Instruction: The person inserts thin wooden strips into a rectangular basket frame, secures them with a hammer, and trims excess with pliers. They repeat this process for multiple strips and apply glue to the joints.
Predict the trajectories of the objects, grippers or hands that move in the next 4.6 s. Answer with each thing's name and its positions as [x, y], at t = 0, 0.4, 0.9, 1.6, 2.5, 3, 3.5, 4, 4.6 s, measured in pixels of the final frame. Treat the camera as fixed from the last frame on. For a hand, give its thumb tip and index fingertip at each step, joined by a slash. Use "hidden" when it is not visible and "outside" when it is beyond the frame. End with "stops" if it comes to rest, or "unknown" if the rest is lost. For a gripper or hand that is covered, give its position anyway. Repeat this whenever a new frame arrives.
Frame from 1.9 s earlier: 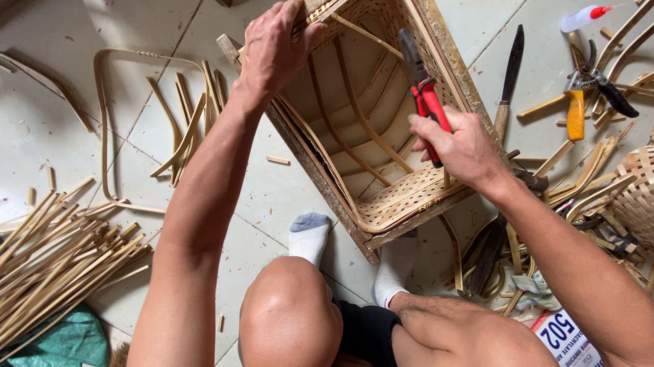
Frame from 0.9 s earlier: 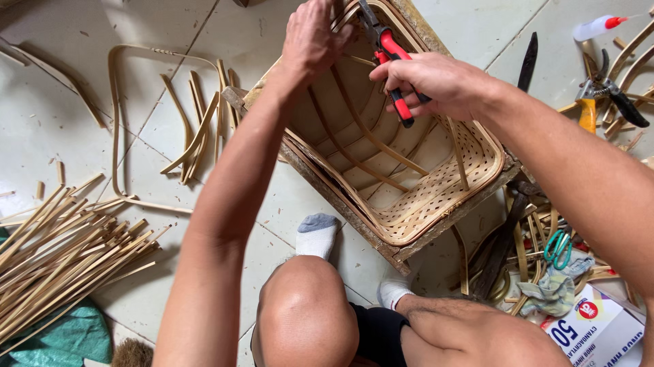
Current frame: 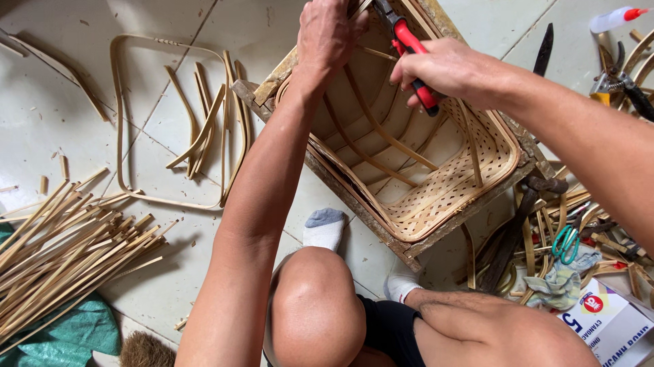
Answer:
woven basket in wooden frame: [393, 124] [394, 127] [394, 120] [395, 142] [407, 130] [419, 134] [426, 138] [420, 137] [416, 137]
red-handled pliers: [408, 46] [417, 87] [345, 75] [486, 260] [469, 224] stops
ball-peen hammer: [514, 226] [514, 226] [514, 226] [514, 226] [512, 214] [604, 291] [391, 167] [356, 156] [356, 158]
left hand: [366, 18]/[353, 1] [291, 40]/[301, 36] [296, 79]/[312, 51] [309, 68]/[282, 65] [303, 78]/[283, 80] [317, 84]/[293, 85] [310, 94]/[295, 92] [313, 95]/[295, 93] [331, 84]/[317, 68]
right hand: [406, 68]/[398, 81] [428, 139]/[413, 130] [358, 108]/[376, 115] [481, 275]/[484, 279] [494, 223]/[517, 215] [612, 222]/[590, 222] [403, 130]/[371, 137] [368, 111]/[341, 124] [343, 174]/[345, 181]

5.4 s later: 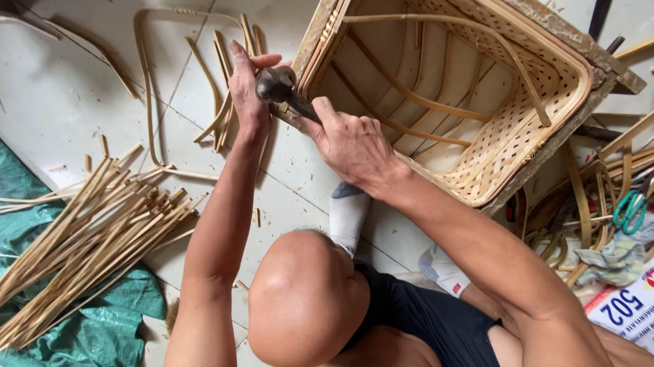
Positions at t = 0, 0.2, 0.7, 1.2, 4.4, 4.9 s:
woven basket in wooden frame: [439, 87] [439, 82] [429, 90] [411, 81] hidden [438, 75]
ball-peen hammer: [291, 99] [309, 90] [629, 82] outside [568, 182] [568, 182]
left hand: [231, 51]/[273, 60] [238, 43]/[276, 58] [335, 17]/outside [323, 16]/outside unknown
right hand: [304, 119]/[321, 115] [326, 113]/[333, 113] [618, 80]/[603, 76] outside [515, 16]/[484, 27] [497, 32]/outside

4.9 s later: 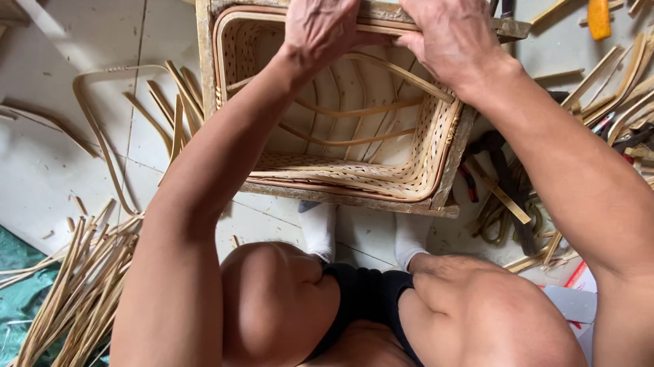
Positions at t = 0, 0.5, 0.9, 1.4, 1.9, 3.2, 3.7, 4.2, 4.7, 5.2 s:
woven basket in wooden frame: [337, 107] [344, 109] [344, 109] [344, 109] hidden [328, 97] [319, 96] [310, 94] [332, 97] [305, 99]
red-handled pliers: [467, 178] [467, 178] [467, 178] [467, 178] [465, 180] [427, 97] [443, 107] [470, 188] [471, 181] [471, 181]
thin bamboo strip: hidden hidden hidden hidden hidden hidden hidden hidden [573, 111] [598, 112]
right hand: [396, 42]/[405, 4] [528, 170]/[529, 160] [473, 224]/[478, 210] [455, 192]/[475, 168] [472, 212]/[479, 190] [411, 118]/[402, 97] [426, 123]/[411, 111] [459, 212]/[467, 209] [572, 118]/[581, 112] [610, 131]/[617, 121]

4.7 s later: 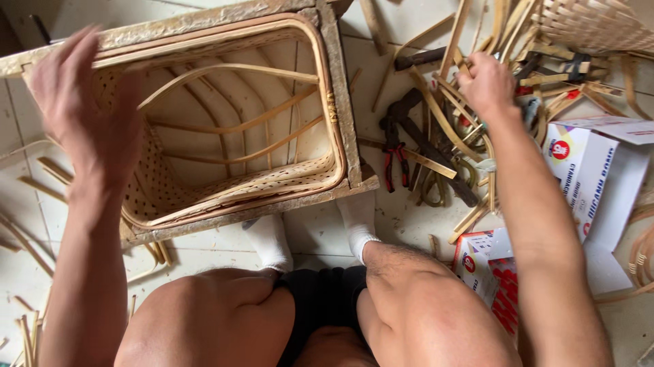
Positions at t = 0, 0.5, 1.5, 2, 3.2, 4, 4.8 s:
woven basket in wooden frame: [209, 122] [204, 127] [224, 119] [227, 138] [203, 142] [215, 137] [209, 127]
ball-peen hammer: [424, 141] [424, 141] [424, 141] [424, 141] [424, 141] [424, 141] [403, 128]
thin bamboo strip: [462, 63] [478, 59] [344, 109] [226, 153] [212, 149] [170, 145] [202, 105]
left hand: [129, 91]/[100, 56] [127, 188]/[109, 188] [122, 174]/[86, 168] [120, 190]/[68, 184] [93, 202]/[63, 188] [115, 190]/[34, 193] [124, 188]/[88, 170]
right hand: [462, 70]/[469, 63] [493, 74]/[496, 63] [355, 303]/[347, 278] [18, 154]/outside [86, 201]/[71, 192] [211, 171]/[195, 117] [410, 142]/[421, 126]

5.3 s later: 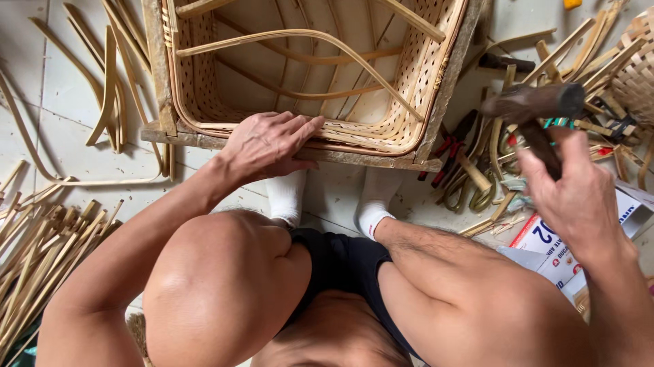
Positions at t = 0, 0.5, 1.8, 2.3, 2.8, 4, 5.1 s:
woven basket in wooden frame: [307, 61] [308, 54] [351, 39] stops
ball-peen hammer: [540, 133] [474, 130] [503, 178] [516, 180] [516, 180] [516, 180] [459, 165]
left hand: [314, 166]/[318, 112] [315, 156]/[316, 123] [312, 228]/[289, 168] [307, 255]/[272, 212] [320, 268]/[285, 233] [331, 249]/[310, 231] [269, 144]/[252, 103]
right hand: [520, 153]/[542, 137] [433, 127]/[432, 99] [474, 156]/[475, 168] [522, 168]/[536, 163] [433, 282]/[432, 266] [455, 303]/[460, 287] [451, 168]/[472, 158]

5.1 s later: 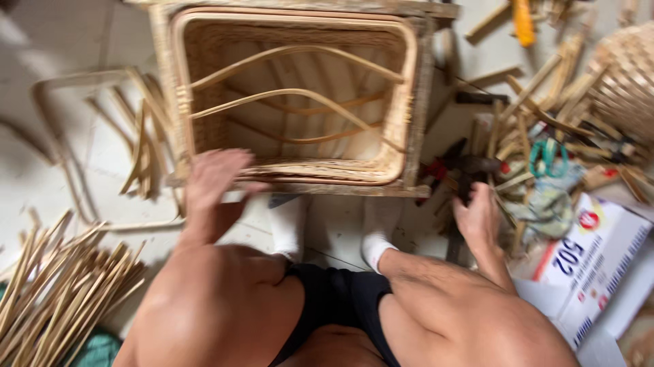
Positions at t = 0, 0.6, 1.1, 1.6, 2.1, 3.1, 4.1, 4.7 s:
woven basket in wooden frame: [294, 97] [298, 93] [302, 97] [311, 107] [328, 105] [269, 104] [292, 95] [289, 98]
ball-peen hammer: [467, 194] [517, 185] [480, 160] [454, 39] [509, 160] [453, 216] stops
thin bamboo strip: hidden hidden hidden hidden hidden [538, 94] hidden [320, 47]
left hand: [268, 186]/[250, 153] [304, 192]/[297, 151] [354, 54]/outside [361, 42]/[344, 6] [180, 99]/[161, 73] [172, 150]/[168, 155] [192, 140]/[174, 138] [192, 122]/[161, 100]
right hand: [457, 197]/[477, 186] [504, 186]/[512, 181] [472, 157]/[467, 152] [450, 53]/[450, 57] [498, 157]/[501, 155] [515, 110]/[516, 112] [439, 241]/[421, 237] outside

